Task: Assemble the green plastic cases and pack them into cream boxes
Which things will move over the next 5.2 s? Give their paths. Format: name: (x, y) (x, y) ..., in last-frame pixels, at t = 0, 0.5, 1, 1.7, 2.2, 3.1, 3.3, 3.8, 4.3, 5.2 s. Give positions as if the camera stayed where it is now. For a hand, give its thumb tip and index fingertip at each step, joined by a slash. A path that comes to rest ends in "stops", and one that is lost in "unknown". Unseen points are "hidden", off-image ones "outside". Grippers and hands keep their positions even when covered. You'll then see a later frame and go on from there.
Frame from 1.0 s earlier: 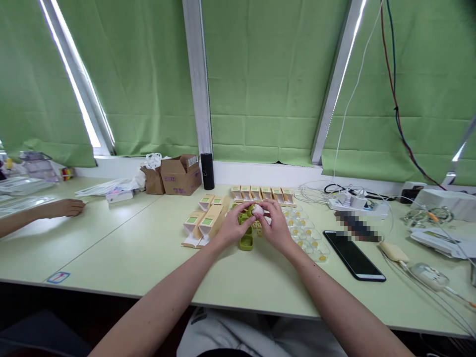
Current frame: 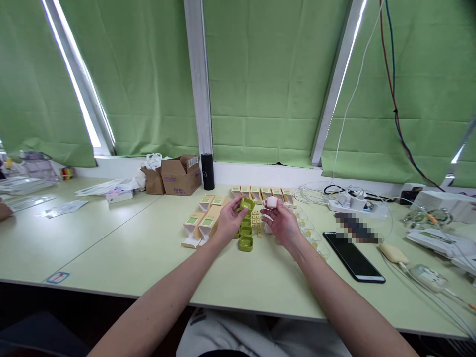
small white rounded insert: (271, 202) (276, 203) (272, 223) (270, 236) (271, 237) (270, 235) (271, 236) hidden hidden hidden
left hand: (250, 209)/(246, 196) (247, 206)/(243, 195) (248, 208)/(244, 196) (249, 208)/(244, 196) (249, 208)/(244, 196) (249, 210)/(244, 197) (251, 212)/(244, 199) (249, 208)/(242, 200) (255, 214)/(249, 213) (251, 209)/(248, 201)
right hand: (278, 198)/(270, 203) (274, 206)/(275, 197) (277, 231)/(269, 219) (275, 239)/(269, 234) (275, 239)/(270, 234) (277, 239)/(270, 234) (278, 235)/(270, 228) (252, 216)/(251, 198) (254, 217)/(255, 204) (253, 217)/(258, 205)

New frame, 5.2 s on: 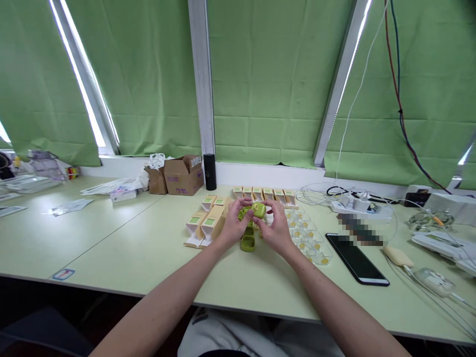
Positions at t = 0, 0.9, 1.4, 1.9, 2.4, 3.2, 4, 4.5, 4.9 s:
left hand: (253, 209)/(250, 201) (253, 212)/(253, 209) (252, 213)/(251, 214) (252, 215)/(251, 215) (253, 215)/(251, 216) (256, 218)/(254, 205) (256, 219)/(257, 204) (256, 221)/(261, 208) (256, 220)/(261, 209)
right hand: (255, 217)/(260, 205) (256, 219)/(259, 205) (255, 220)/(257, 206) (254, 221)/(256, 207) (255, 220)/(256, 208) (259, 216)/(264, 198) (263, 217)/(258, 210) (264, 216)/(255, 215) (265, 215)/(259, 216)

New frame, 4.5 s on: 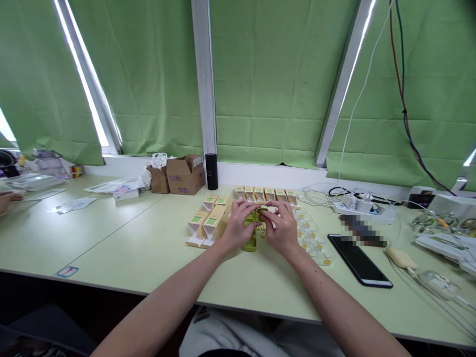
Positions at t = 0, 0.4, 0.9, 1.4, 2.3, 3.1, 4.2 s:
green plastic case: (257, 213) (257, 214) (258, 215) (258, 214) (258, 213) (258, 212) (251, 205)
left hand: (258, 221)/(264, 208) (258, 220)/(263, 209) (257, 220)/(263, 209) (256, 219)/(262, 208) (256, 219)/(261, 207) (256, 218)/(260, 206) (249, 211)/(248, 197)
right hand: (266, 216)/(258, 215) (267, 215)/(261, 216) (268, 214)/(262, 218) (266, 214)/(263, 219) (266, 215)/(262, 220) (266, 215)/(262, 220) (266, 228)/(262, 231)

